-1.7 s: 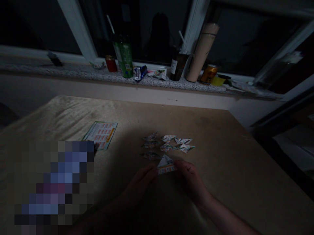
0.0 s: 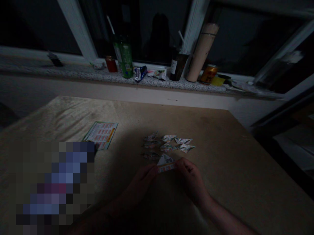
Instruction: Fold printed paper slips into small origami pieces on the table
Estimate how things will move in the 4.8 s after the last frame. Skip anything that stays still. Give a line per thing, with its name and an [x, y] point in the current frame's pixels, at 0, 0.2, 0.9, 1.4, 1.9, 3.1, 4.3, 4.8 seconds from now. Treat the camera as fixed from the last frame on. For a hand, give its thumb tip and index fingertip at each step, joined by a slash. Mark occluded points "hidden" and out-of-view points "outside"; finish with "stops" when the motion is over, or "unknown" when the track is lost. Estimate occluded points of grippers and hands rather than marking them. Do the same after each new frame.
folded printed paper slip: [166, 163] [166, 164] [166, 162] [164, 168] [167, 171] [160, 170] [164, 178] [167, 188]
left hand: [158, 168]/[158, 170] [157, 167]/[158, 175] [164, 179]/[160, 154] [164, 177]/[162, 159] [169, 182]/[170, 167] [158, 168]/[164, 175] [169, 177]/[169, 194] [166, 177]/[168, 197]
right hand: [176, 162]/[180, 173] [178, 161]/[180, 169] [177, 162]/[180, 166] [175, 167]/[178, 166] [170, 178]/[171, 167] [170, 180]/[162, 170] [166, 171]/[164, 178] [164, 173]/[163, 182]

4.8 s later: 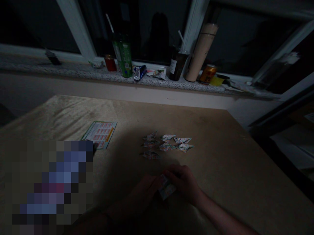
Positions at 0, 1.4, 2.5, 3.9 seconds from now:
folded printed paper slip: [166, 187] [163, 174] [163, 174] [164, 171]
left hand: [165, 176]/[167, 196] [159, 168]/[159, 179] [161, 170]/[158, 186] [165, 180]/[160, 190]
right hand: [164, 172]/[162, 181] [163, 175]/[167, 189] [166, 170]/[170, 187] [169, 165]/[172, 177]

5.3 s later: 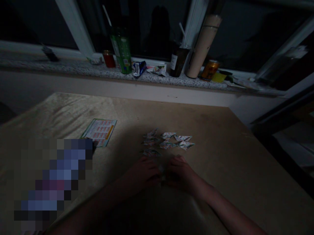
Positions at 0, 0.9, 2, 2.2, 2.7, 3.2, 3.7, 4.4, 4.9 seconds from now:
left hand: [160, 181]/[160, 179] [158, 168]/[158, 170] [171, 210]/[165, 175] [171, 210]/[164, 175] [167, 202]/[163, 174] [167, 201]/[164, 174] [164, 202]/[163, 174] [162, 203]/[163, 174] [155, 196]/[151, 171]
right hand: [164, 185]/[167, 178] [166, 172]/[165, 173] [166, 171]/[165, 174] [164, 169]/[165, 168] [168, 195]/[163, 179] [171, 189]/[168, 173] [168, 194]/[162, 175] [164, 195]/[160, 175] [159, 187]/[157, 175]

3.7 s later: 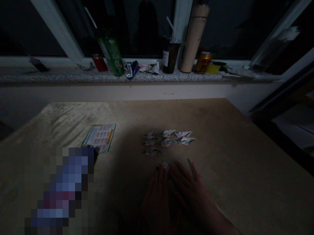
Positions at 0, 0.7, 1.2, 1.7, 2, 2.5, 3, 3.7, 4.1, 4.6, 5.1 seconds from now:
left hand: [171, 198]/[167, 172] [169, 200]/[168, 172] [161, 195]/[154, 170] [160, 194]/[157, 172] [169, 196]/[166, 173] [165, 198]/[164, 175] [169, 198]/[167, 175] [164, 186]/[166, 177] [159, 184]/[164, 180] [162, 176]/[164, 173] [160, 173]/[164, 171]
right hand: [175, 191]/[166, 173] [170, 192]/[164, 173] [165, 184]/[162, 174] [166, 177]/[163, 168] [170, 173]/[167, 170] [174, 168]/[171, 175] [175, 165]/[170, 160] [179, 184]/[168, 171] [175, 184]/[169, 174] [173, 177]/[174, 177] [170, 171]/[171, 169]

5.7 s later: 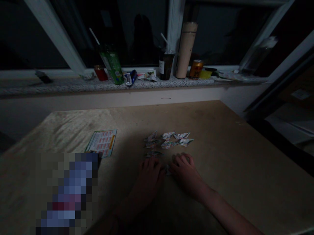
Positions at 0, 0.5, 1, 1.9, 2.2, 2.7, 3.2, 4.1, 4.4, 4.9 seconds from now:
left hand: [162, 170]/[163, 170] [160, 168]/[162, 167] [160, 167]/[162, 166] [174, 201]/[168, 179] [175, 201]/[168, 177] [178, 201]/[167, 174] [174, 198]/[170, 175] stops
right hand: [171, 168]/[171, 168] [172, 169]/[171, 169] [172, 169]/[170, 169] [170, 169]/[169, 168] [171, 169]/[170, 170] [170, 168]/[170, 169] [175, 186]/[169, 174] [175, 187]/[172, 173] [174, 187]/[173, 173] [173, 194]/[167, 174]

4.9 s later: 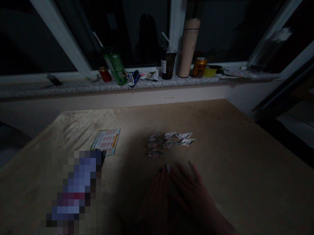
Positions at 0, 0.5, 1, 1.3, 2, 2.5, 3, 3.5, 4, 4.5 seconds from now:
folded printed paper slip: [168, 169] [167, 168] [169, 170] [168, 170] [172, 172] [170, 166] [164, 162] [165, 165] [163, 166] [163, 163]
left hand: [174, 199]/[170, 173] [172, 195]/[170, 173] [173, 200]/[170, 174] [169, 202]/[167, 175] [164, 175]/[169, 168] [169, 170]/[172, 165] [168, 171]/[168, 162] [167, 165]/[167, 159] [163, 166]/[166, 167] [168, 170]/[169, 170]
right hand: [174, 194]/[168, 174] [172, 190]/[167, 175] [178, 186]/[174, 177] [179, 183]/[174, 175] [179, 180]/[174, 176] [172, 165]/[173, 165] [163, 166]/[163, 161] [168, 163]/[163, 159] [169, 168]/[160, 163] [172, 164]/[164, 159]

